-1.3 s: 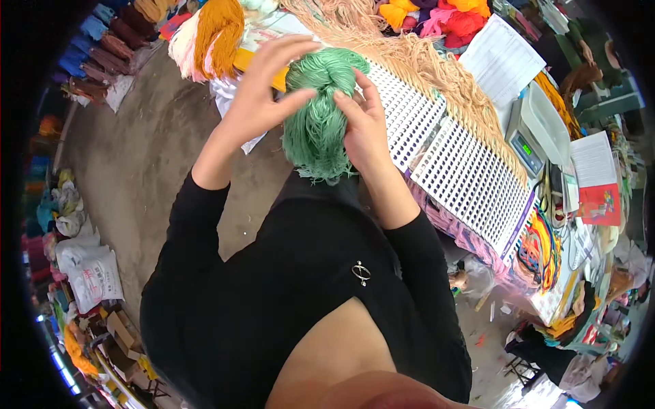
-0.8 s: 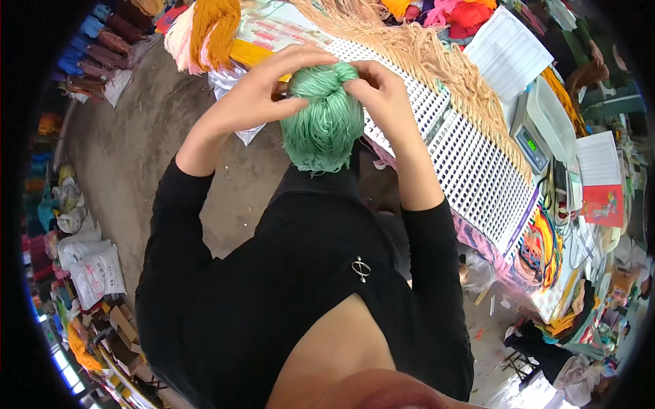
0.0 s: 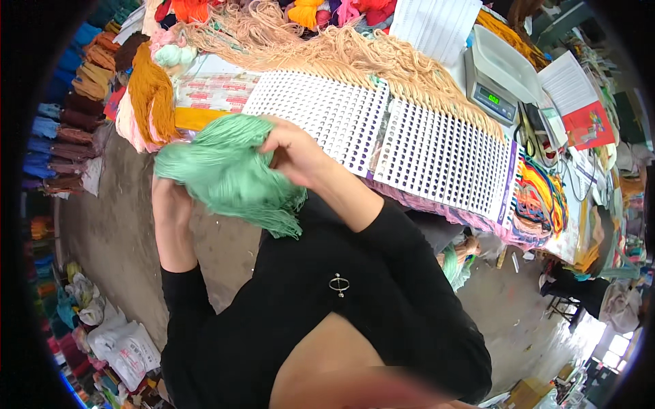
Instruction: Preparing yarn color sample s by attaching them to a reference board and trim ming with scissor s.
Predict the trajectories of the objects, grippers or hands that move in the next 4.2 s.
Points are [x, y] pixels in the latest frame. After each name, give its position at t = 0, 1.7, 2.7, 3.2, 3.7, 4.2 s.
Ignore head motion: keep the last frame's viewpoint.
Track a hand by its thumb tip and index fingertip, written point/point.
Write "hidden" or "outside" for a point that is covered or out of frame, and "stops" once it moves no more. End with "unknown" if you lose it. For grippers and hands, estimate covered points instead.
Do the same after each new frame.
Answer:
mint green yarn skein: [233, 172] [162, 90] [220, 91] [219, 87] [217, 82] [220, 97]
mint green yarn strands: hidden hidden hidden [280, 69] [283, 75] [365, 53]
right hand: [266, 151]/[237, 128] [339, 88]/[332, 79] [286, 77]/[289, 79] [295, 65]/[291, 75] [299, 62]/[296, 75] [490, 47]/[485, 38]

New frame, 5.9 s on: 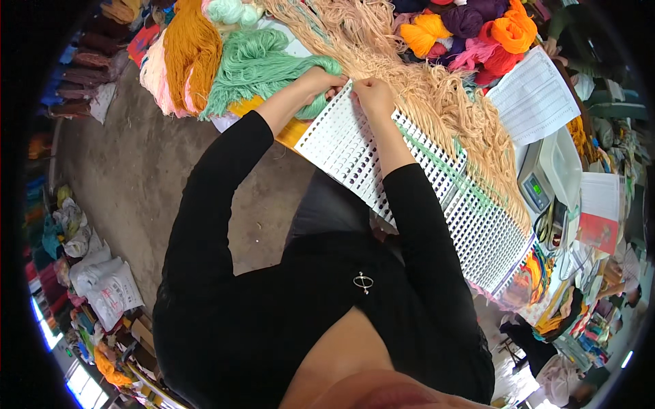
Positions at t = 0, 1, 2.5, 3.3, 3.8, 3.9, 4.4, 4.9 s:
mint green yarn skein: [261, 70] [257, 63] [259, 54] [272, 60] [256, 60] [253, 63] [254, 61] [263, 42]
mint green yarn strands: [430, 155] [415, 134] [328, 64] hidden hidden hidden hidden hidden
beige yarn scrap: hidden hidden hidden hidden hidden hidden [406, 36] [249, 189]
left hand: [347, 79]/[344, 86] [315, 41]/[325, 45] [278, 13]/[266, 23] [325, 80]/[326, 75] [280, 50]/[286, 55] [275, 52]/[281, 56] [273, 48]/[281, 51] outside
right hand: [357, 85]/[355, 91] [353, 87]/[354, 93] [353, 88]/[356, 91] [339, 87]/[358, 84] [361, 65]/[365, 66] [358, 64]/[364, 63] [401, 35]/[398, 38] [288, 145]/[286, 136]

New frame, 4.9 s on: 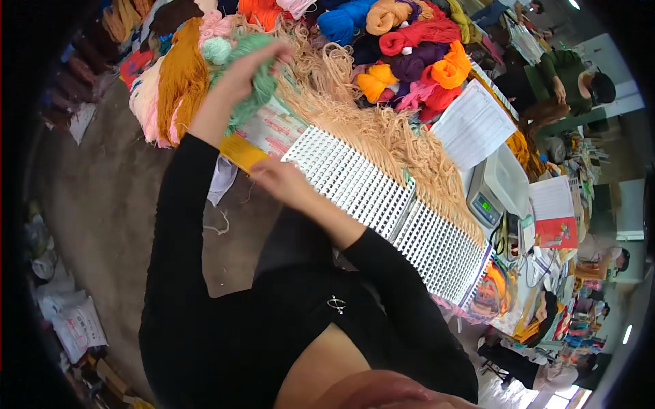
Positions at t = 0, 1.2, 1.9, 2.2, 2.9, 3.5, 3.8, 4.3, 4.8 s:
mint green yarn skein: [251, 82] [259, 120] [263, 119] [261, 115] [191, 84] [243, 117] [242, 117] [237, 103] [246, 110]
mint green yarn strands: hidden [332, 129] [334, 134] [323, 151] [375, 183] [404, 203] [395, 195] [375, 176] [303, 116]
beige yarn scrap: [217, 225] hidden hidden [246, 232] stops
left hand: [280, 45]/[294, 48] [317, 106]/[331, 110] [319, 108]/[328, 114] [305, 104]/[313, 113] [137, 22]/[154, 9] [310, 123]/[309, 132] [319, 124]/[313, 133] [294, 88]/[295, 94] [285, 91]/[287, 93]
right hand: [263, 173]/[260, 165] [351, 139]/[342, 145] [351, 141]/[342, 145] [344, 149]/[344, 148] [540, 259]/[538, 255] [325, 130]/[324, 137] stops

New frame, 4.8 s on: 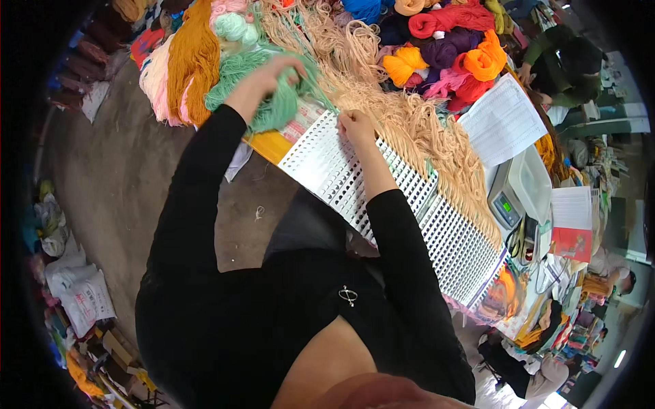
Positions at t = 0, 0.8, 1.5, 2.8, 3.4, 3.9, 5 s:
mint green yarn skein: [261, 90] [264, 92] [275, 94] [282, 97] [246, 69] [263, 72] [261, 81]
mint green yarn strands: hidden hidden [350, 106] [372, 114] [419, 178] [444, 218] [411, 189]
left hand: [304, 71]/[305, 73] [343, 87]/[357, 96] [346, 72]/[361, 81] [315, 78]/[313, 88] [255, 40]/[267, 43] [308, 49]/[309, 50] [328, 81]/[330, 85]
right hand: [342, 115]/[340, 119] [340, 103]/[334, 105] [369, 110]/[360, 115] [421, 121]/[414, 119] [481, 177]/[474, 177] [373, 145]/[374, 145] [347, 117]/[347, 121]

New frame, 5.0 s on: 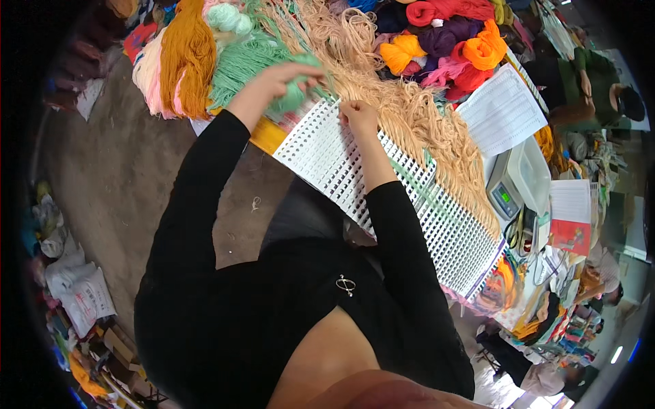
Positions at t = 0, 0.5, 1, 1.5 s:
mint green yarn skein: [256, 70] [258, 75] [260, 64] [277, 83]
mint green yarn strands: [409, 179] [324, 91] [318, 85] hidden
left hand: [325, 69]/[326, 73] [309, 64]/[311, 64] [316, 47]/[315, 52] [347, 65]/[362, 76]
right hand: [344, 106]/[344, 109] [342, 107]/[339, 112] [346, 101]/[343, 104] [358, 92]/[350, 95]

